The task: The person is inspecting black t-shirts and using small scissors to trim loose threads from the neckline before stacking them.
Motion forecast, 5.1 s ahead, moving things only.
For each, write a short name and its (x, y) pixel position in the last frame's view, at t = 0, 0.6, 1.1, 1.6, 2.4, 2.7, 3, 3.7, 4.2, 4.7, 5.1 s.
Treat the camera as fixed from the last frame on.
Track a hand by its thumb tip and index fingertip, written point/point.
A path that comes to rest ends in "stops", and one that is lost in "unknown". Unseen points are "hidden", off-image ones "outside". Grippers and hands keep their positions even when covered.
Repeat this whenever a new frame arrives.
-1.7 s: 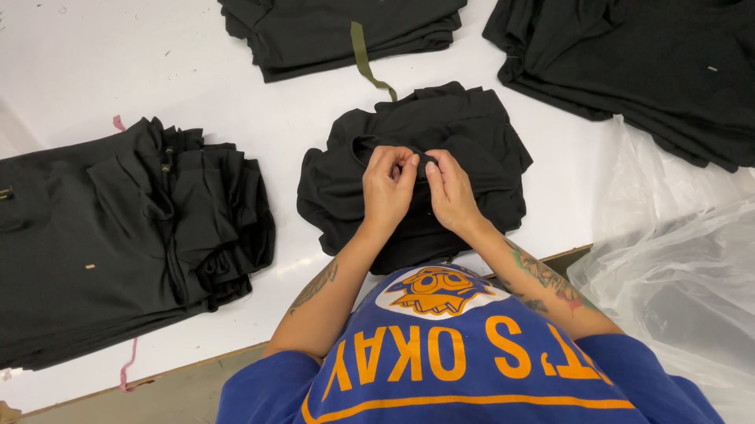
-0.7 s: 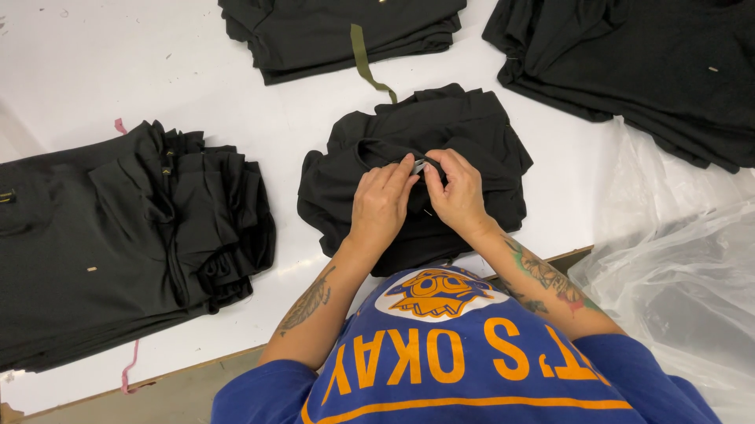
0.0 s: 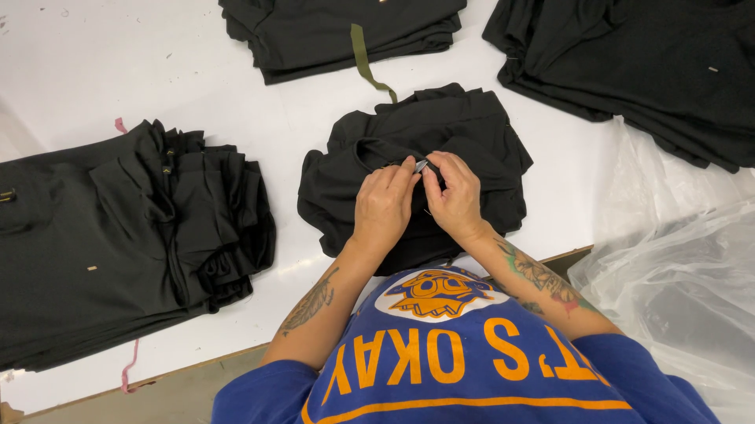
small thread scissors: (420, 166) (421, 165) (421, 166) (401, 183) (398, 177) (401, 181) (408, 184) (408, 183) (404, 177) (407, 179) (398, 176)

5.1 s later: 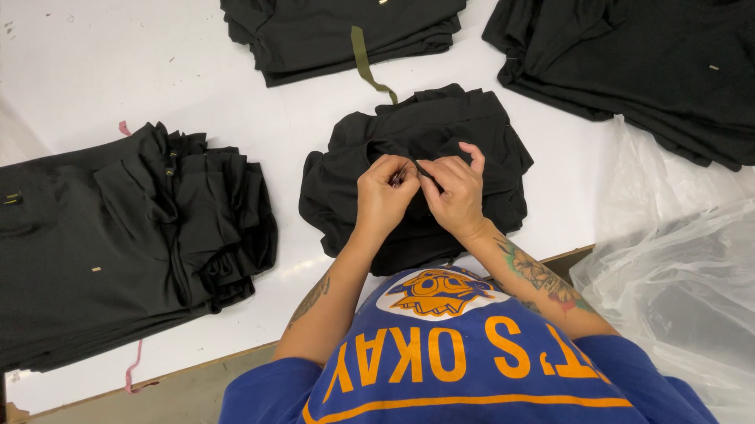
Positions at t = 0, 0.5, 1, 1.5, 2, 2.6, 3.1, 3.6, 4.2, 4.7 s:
small thread scissors: (398, 178) (414, 178) (419, 181) (419, 182) (418, 183) (396, 190) hidden hidden (405, 151) (379, 151)
black t-shirt: (416, 196) (417, 200) (416, 201) (413, 201) (413, 201) (413, 201) (436, 202) (446, 204) (423, 199) (415, 199)
left hand: (409, 173)/(415, 172) (404, 181)/(418, 161) (409, 186)/(421, 169) (408, 188)/(420, 172) (407, 189)/(420, 174) (411, 184)/(418, 162) (410, 185)/(421, 177) (434, 178)/(434, 169) (428, 164)/(433, 140) (405, 163)/(406, 139)
right hand: (422, 169)/(418, 164) (427, 178)/(423, 176) (429, 185)/(423, 183) (424, 186)/(416, 182) (421, 186)/(413, 179) (419, 182)/(413, 174) (438, 193)/(436, 164) (445, 183)/(439, 170) (467, 153)/(449, 154) (462, 158)/(460, 169)

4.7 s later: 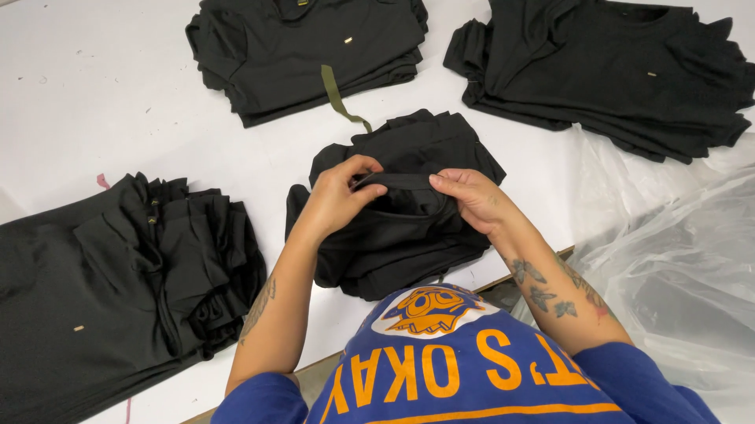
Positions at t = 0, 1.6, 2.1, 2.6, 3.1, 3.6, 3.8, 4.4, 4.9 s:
small thread scissors: (356, 181) hidden hidden hidden hidden (304, 151) (306, 150) hidden hidden
black t-shirt: (395, 221) (373, 200) (141, 141) (54, 298) (61, 297) stops
black t-shirt: hidden hidden (393, 208) (393, 208) (385, 213) (390, 212) (393, 215) (392, 220) (377, 232)
left hand: (382, 190)/(380, 168) (172, 226)/(176, 244) outside outside (338, 166)/(334, 156) (325, 148)/(328, 152) (325, 148)/(329, 152) (327, 157)/(325, 156) (367, 197)/(365, 191)

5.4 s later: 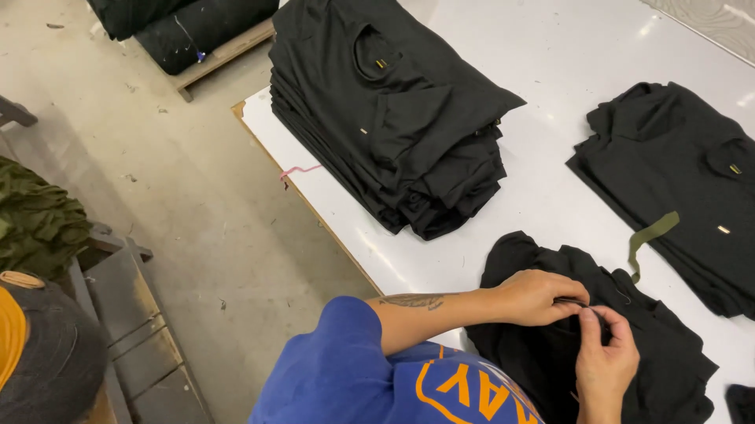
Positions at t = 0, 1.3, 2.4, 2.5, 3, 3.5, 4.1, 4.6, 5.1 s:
small thread scissors: hidden (588, 319) (572, 321) (571, 323) (557, 297) (564, 320) (565, 306) (582, 328) (557, 312)
black t-shirt: (560, 347) (596, 340) (599, 344) (597, 344) (592, 342) (593, 343) (590, 343) stops
left hand: (577, 307)/(585, 302) (577, 315)/(600, 312) (587, 324)/(592, 321) (585, 323)/(590, 321) (576, 312)/(580, 312) (577, 323)/(583, 320) (583, 315)/(585, 299) (578, 334)/(585, 322) (582, 332)/(591, 326)
right hand: (589, 312)/(591, 308) (591, 326)/(592, 321) (604, 330)/(604, 327) (602, 330)/(602, 326) (594, 330)/(602, 328) (599, 332)/(601, 329) (596, 333)/(603, 332) (589, 335)/(599, 333) (601, 347)/(603, 338)

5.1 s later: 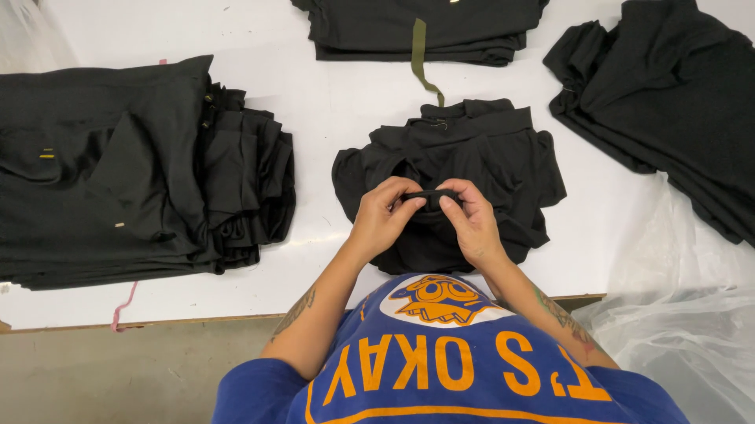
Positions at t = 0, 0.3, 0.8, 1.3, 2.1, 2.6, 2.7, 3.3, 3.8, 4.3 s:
small thread scissors: (395, 204) (404, 203) (420, 202) (419, 206) (411, 201) (391, 185) (385, 185) (421, 202) (375, 192) (318, 179)
black t-shirt: (427, 216) (428, 216) (428, 216) (425, 219) (425, 218) (425, 217) (425, 216) (429, 218) (437, 224) (423, 168)
left hand: (422, 199)/(423, 188) (424, 203)/(422, 184) (410, 209)/(420, 189) (410, 212)/(420, 194) (408, 207)/(415, 188) (399, 187)/(403, 164) (398, 189)/(398, 164) (420, 209)/(426, 186) (422, 214)/(419, 178) (313, 194)/(309, 148)
right hand: (440, 197)/(436, 187) (432, 201)/(434, 194) (430, 203)/(430, 196) (426, 205)/(426, 198) (421, 202)/(421, 198) (423, 205)/(422, 198) (427, 205)/(425, 196) (432, 205)/(430, 195) (454, 201)/(451, 193) unknown

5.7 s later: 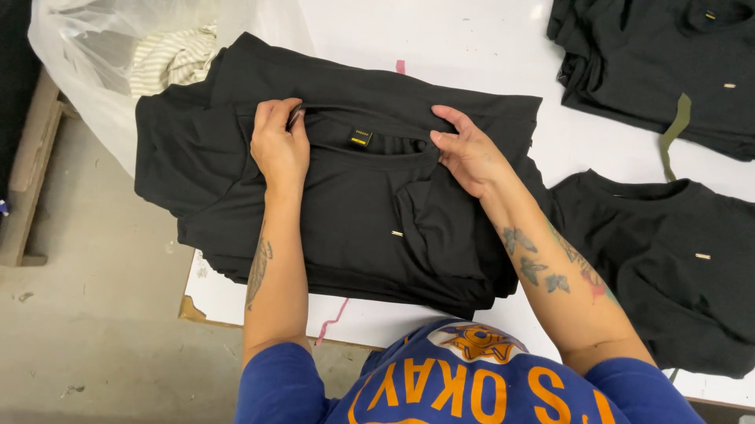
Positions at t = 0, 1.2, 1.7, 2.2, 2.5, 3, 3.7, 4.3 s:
small thread scissors: (295, 115) hidden outside hidden hidden hidden hidden (717, 236)
black t-shirt: (342, 183) (602, 306) outside outside outside stops
black t-shirt: (661, 265) (661, 265) (661, 265) (661, 265) (524, 230) (560, 243) (566, 243) (567, 240)
right hand: (435, 138)/(438, 112) outside unknown

